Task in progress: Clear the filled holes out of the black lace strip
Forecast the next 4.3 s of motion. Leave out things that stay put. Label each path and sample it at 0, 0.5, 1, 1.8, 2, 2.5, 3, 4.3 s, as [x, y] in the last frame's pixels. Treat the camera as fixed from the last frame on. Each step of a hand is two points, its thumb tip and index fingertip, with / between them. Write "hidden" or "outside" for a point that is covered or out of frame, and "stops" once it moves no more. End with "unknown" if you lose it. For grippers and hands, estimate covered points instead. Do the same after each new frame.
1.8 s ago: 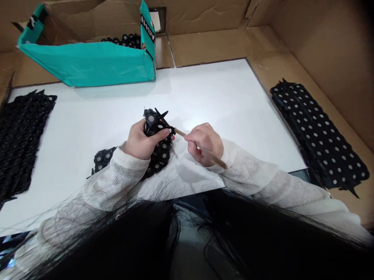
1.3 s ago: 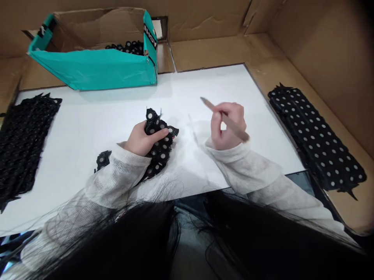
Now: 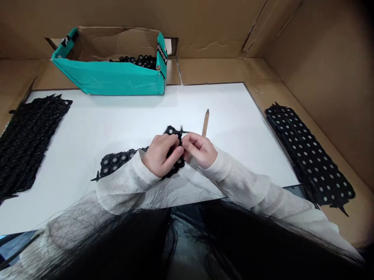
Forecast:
black perforated lace strip: [142, 153] [159, 160] [138, 156] [135, 157] [136, 157] [163, 170] [158, 168] [143, 154]
small black ring pieces: hidden [146, 127] hidden hidden hidden [172, 140] [161, 145] hidden
left hand: [182, 147]/[176, 153] [146, 128]/[155, 137] [176, 146]/[175, 148] [173, 144]/[175, 146] [180, 149]/[179, 148] [169, 139]/[173, 141] [170, 134]/[166, 142] [181, 153]/[178, 161]
right hand: [182, 141]/[184, 146] [189, 139]/[193, 148] [177, 150]/[184, 148] [179, 153]/[183, 149] [180, 153]/[184, 150] [184, 148]/[190, 147] [184, 142]/[190, 142] [183, 143]/[187, 144]

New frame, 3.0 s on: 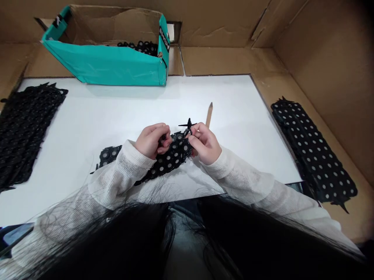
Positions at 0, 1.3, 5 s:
black perforated lace strip: [159, 163] [144, 148] [165, 156]
left hand: [172, 128]/[168, 135] [183, 147]/[180, 156] [167, 120]/[164, 134]

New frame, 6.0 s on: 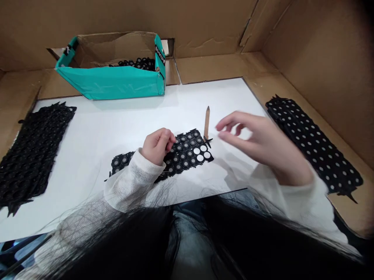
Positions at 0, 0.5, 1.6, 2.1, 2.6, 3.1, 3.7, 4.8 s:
black perforated lace strip: [168, 160] [173, 157] [175, 143] [166, 153] [168, 157] [166, 141] [170, 138] [163, 141]
left hand: [172, 128]/[174, 140] [174, 137]/[178, 141] [187, 155]/[178, 159] [152, 129]/[156, 136] [172, 130]/[173, 137] [187, 148]/[174, 157] [162, 133]/[165, 141] unknown
right hand: [213, 133]/[207, 130] [192, 144]/[192, 134] [185, 150]/[185, 141] [184, 143]/[189, 139] [186, 150]/[189, 134] [182, 144]/[184, 129] [179, 129]/[182, 124] [178, 134]/[184, 128]

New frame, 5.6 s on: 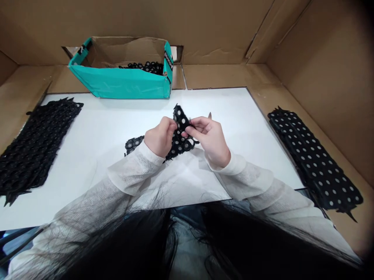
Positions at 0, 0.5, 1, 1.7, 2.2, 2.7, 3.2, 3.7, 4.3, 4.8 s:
black perforated lace strip: [175, 143] [177, 150] [177, 149] [181, 150] [179, 151] [176, 151] [174, 153] [172, 148] [168, 149] [173, 152]
small black ring pieces: hidden hidden hidden hidden hidden hidden hidden [163, 123] [160, 136] hidden
left hand: [174, 125]/[174, 127] [179, 130]/[177, 133] [184, 136]/[175, 136] [181, 138]/[178, 136] [180, 134]/[177, 134] [180, 132]/[176, 134] [176, 134]/[177, 136] [161, 119]/[161, 128] [169, 121]/[171, 122] [181, 136]/[172, 136]
right hand: [185, 127]/[190, 126] [181, 133]/[182, 132] [183, 130]/[185, 131] [182, 134]/[183, 136] [182, 135]/[186, 139] [183, 135]/[187, 137] [182, 135]/[187, 138] [186, 133]/[188, 135] [182, 131]/[184, 134] [181, 138]/[184, 140]

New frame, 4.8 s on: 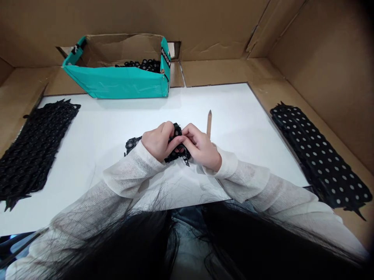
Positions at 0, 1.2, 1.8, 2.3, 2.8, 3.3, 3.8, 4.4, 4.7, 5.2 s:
black perforated lace strip: [173, 152] [173, 150] [162, 147] [166, 144] [165, 146] [166, 151] [159, 132] [158, 130] [154, 131] [154, 131]
left hand: [181, 135]/[172, 136] [173, 127]/[171, 134] [109, 0]/outside [182, 108]/[178, 118] [170, 124]/[171, 124] [173, 129]/[172, 125] [187, 149]/[192, 144] [156, 126]/[154, 132] [154, 128]/[157, 137] [157, 138]/[158, 140]
right hand: [180, 137]/[184, 140] [186, 131]/[188, 136] [194, 126]/[194, 132] [194, 116]/[192, 119] [181, 111]/[178, 114] [176, 136]/[175, 130] [188, 113]/[187, 105] [170, 138]/[174, 136] [168, 141]/[162, 131] [165, 141]/[165, 135]

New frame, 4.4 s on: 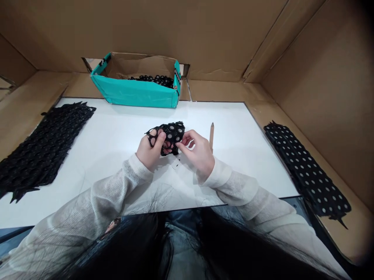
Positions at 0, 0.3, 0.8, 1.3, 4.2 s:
left hand: [170, 132]/[165, 137] [168, 133]/[168, 141] [167, 142]/[167, 144] [166, 142]/[168, 143] [166, 140]/[162, 148]
right hand: [178, 143]/[182, 141] [177, 146]/[173, 136] [175, 145]/[174, 140] [187, 132]/[186, 131] unknown

